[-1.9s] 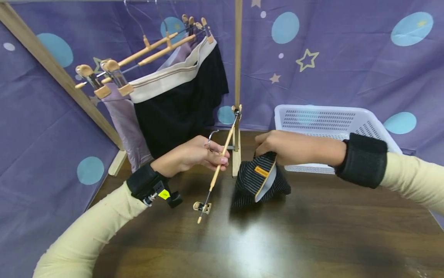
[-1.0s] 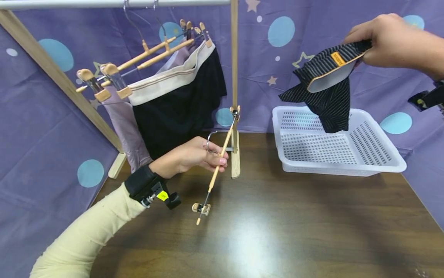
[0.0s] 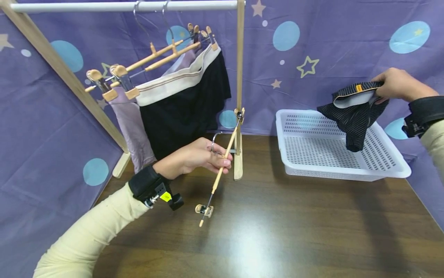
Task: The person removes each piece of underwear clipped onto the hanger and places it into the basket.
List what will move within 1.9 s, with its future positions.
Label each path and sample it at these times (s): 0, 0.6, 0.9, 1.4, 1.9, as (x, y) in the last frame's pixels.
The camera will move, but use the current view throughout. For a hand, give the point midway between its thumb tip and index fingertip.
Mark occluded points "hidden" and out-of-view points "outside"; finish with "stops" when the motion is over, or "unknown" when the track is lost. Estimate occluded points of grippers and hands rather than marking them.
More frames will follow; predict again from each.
dark striped underwear: (354, 113) (347, 131) (344, 137) (340, 146) (340, 148)
right hand: (371, 91) (358, 112) (354, 120) (345, 137) (344, 139)

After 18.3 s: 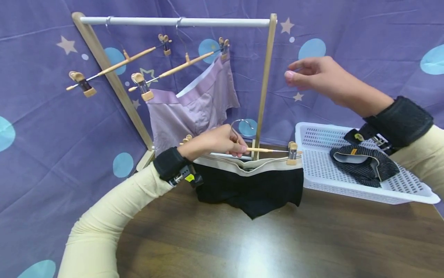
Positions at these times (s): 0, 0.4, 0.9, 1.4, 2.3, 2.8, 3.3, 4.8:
wooden clip hanger: (240, 148) (241, 150) (243, 151) (247, 153) (245, 155) stops
black underwear with white waistband: (248, 184) (250, 185) (251, 186) (254, 188) (253, 189) (253, 189) (252, 189) (244, 195)
left hand: (242, 152) (242, 153) (245, 154) (247, 156) (246, 158) stops
right hand: (280, 72) (290, 118) (290, 143) (286, 152) (284, 154) stops

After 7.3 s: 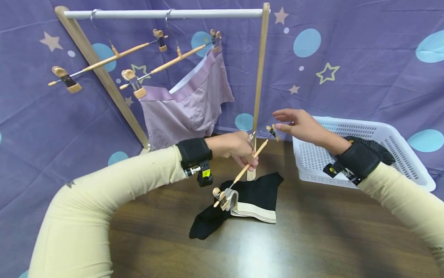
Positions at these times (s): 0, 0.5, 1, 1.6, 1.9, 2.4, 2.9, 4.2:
black underwear with white waistband: (244, 201) (243, 201) (240, 208) stops
left hand: (252, 165) (247, 158) (248, 160) (251, 163) (252, 162) stops
right hand: (269, 121) (247, 152) (220, 193) (215, 198) (216, 200) (218, 197) (219, 197) (222, 196)

